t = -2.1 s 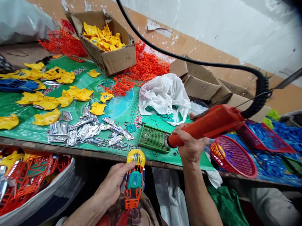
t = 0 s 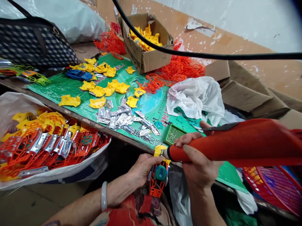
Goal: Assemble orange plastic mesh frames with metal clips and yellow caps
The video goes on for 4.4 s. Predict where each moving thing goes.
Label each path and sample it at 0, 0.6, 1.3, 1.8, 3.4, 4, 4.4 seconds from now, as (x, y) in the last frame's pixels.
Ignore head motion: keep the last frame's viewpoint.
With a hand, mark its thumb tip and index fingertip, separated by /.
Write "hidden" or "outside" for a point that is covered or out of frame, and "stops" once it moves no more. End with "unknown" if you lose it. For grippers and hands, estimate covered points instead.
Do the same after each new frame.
red electric screwdriver: (238, 144) (232, 149) (254, 144) (299, 142) (266, 131) (180, 119) (102, 108)
orange frame assembly with yellow cap: (160, 171) (160, 173) (160, 172) (166, 173) (168, 156) (129, 146) (61, 132)
left hand: (165, 159)/(163, 162) (165, 159)/(163, 162) (165, 159)/(163, 164) (170, 165)/(168, 158) (169, 156)/(167, 143) (132, 142)/(131, 134) (74, 138)/(75, 131)
right hand: (184, 144)/(200, 128) (177, 144)/(186, 139) (191, 140)/(209, 129) (218, 136)/(225, 138) (200, 140)/(203, 126) unknown

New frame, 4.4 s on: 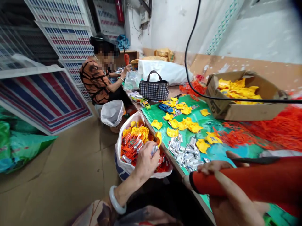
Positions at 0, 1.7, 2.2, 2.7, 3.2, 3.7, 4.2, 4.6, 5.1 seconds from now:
orange plastic mesh frame: hidden hidden (242, 134) (251, 147) (266, 168) (292, 205) outside (261, 216) (261, 223)
left hand: (161, 153)/(162, 148) (230, 154)/(228, 148) (243, 141)/(240, 136) unknown

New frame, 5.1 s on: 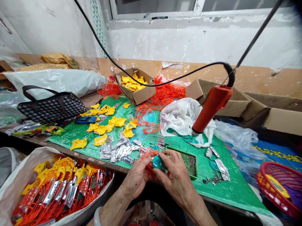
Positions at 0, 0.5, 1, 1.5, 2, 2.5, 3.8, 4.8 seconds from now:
red electric screwdriver: (211, 110) (211, 110) (211, 110) (211, 110) (211, 110) (211, 110) (219, 136) (217, 139)
orange plastic mesh frame: (152, 161) (152, 162) (151, 164) (150, 164) (151, 165) (156, 177) (167, 186) (168, 189)
teal plastic piece: (158, 163) (158, 165) (156, 167) (155, 167) (156, 169) (155, 173) (168, 184) (169, 186)
left hand: (153, 156)/(158, 155) (156, 163)/(158, 155) (157, 171)/(158, 159) (156, 170)/(157, 162) (159, 172)/(159, 166) (157, 175)/(157, 171) (172, 186)/(172, 183) (172, 185)/(172, 181)
right hand: (157, 167)/(156, 154) (158, 170)/(157, 157) (158, 171)/(156, 157) (156, 172)/(155, 159) (156, 175)/(155, 162) (227, 140)/(252, 126) (194, 141)/(198, 142) (192, 144)/(197, 143)

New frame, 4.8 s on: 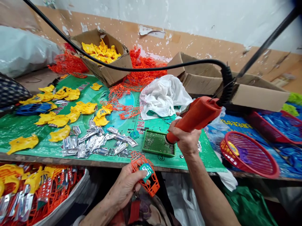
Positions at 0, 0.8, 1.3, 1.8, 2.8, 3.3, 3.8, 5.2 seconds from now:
red electric screwdriver: (194, 119) (197, 155) (189, 155) (193, 158) (199, 117) (200, 120) (199, 121) (210, 154)
left hand: (149, 171)/(150, 165) (149, 174)/(151, 168) (150, 173)/(150, 171) (151, 172)/(149, 171) (150, 170)/(149, 171) (150, 171)/(151, 172) (151, 172)/(152, 168) (150, 170)/(151, 163)
right hand: (169, 127)/(174, 125) (167, 161)/(175, 131) (161, 163)/(168, 132) (155, 165)/(163, 142) (176, 124)/(181, 124) (175, 126)/(182, 125) (174, 127)/(180, 125) (177, 162)/(184, 138)

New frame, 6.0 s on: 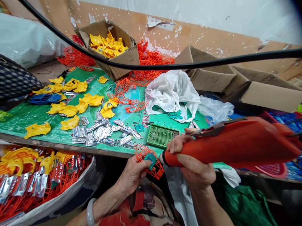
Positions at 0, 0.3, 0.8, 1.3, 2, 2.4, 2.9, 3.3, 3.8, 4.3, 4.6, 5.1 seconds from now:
red electric screwdriver: (231, 146) (241, 121) (213, 118) (211, 118) (230, 135) (226, 147) (225, 150) (223, 156) (237, 134) (195, 103) (200, 85) (192, 76)
orange plastic mesh frame: (151, 163) (149, 162) (151, 163) (153, 162) (152, 162) (151, 161) (151, 162) (150, 161) (151, 161) (152, 162) (152, 162) (149, 155)
left hand: (154, 161)/(155, 158) (153, 160)/(155, 157) (154, 159)/(156, 157) (155, 157)/(156, 155) (153, 158)/(154, 156) (153, 160)/(155, 157) (153, 160)/(156, 157) (154, 159)/(155, 157) (152, 160)/(155, 156) (155, 161)/(153, 156) (154, 159)/(153, 151) (150, 155)/(148, 152)
right hand: (179, 155)/(188, 133) (196, 129)/(210, 112) (184, 124)/(191, 122) (182, 124)/(190, 122) (197, 144)/(207, 117) (191, 160)/(195, 129) (185, 163)/(189, 136) (177, 164)/(183, 143) (183, 144)/(194, 125) (175, 108)/(184, 107) (184, 111)/(191, 99) (196, 136)/(196, 135)

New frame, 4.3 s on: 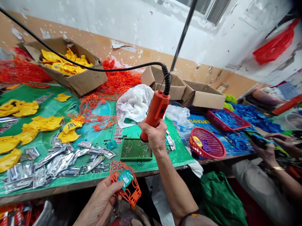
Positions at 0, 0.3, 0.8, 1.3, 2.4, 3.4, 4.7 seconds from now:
red electric screwdriver: (155, 115) (157, 100) (150, 93) stops
orange plastic mesh frame: (126, 183) (125, 182) (122, 175) (119, 175) (116, 173) (120, 174) (123, 169)
teal plastic piece: (126, 179) (125, 179) (122, 176) (118, 181) hidden hidden (122, 168)
silver metal clip: hidden hidden (168, 140) (151, 152) (117, 184) (128, 189) hidden
left hand: (128, 180)/(127, 175) (126, 178)/(126, 169) (121, 175)/(121, 172) (114, 185)/(119, 178) (116, 186)/(126, 178) (114, 195)/(124, 187) (108, 191)/(116, 188)
right hand: (138, 122)/(146, 120) (147, 124)/(153, 112) (168, 141)/(168, 140) (154, 153)/(151, 152) (124, 184)/(117, 183) (134, 188)/(128, 189) (133, 184)/(126, 178)

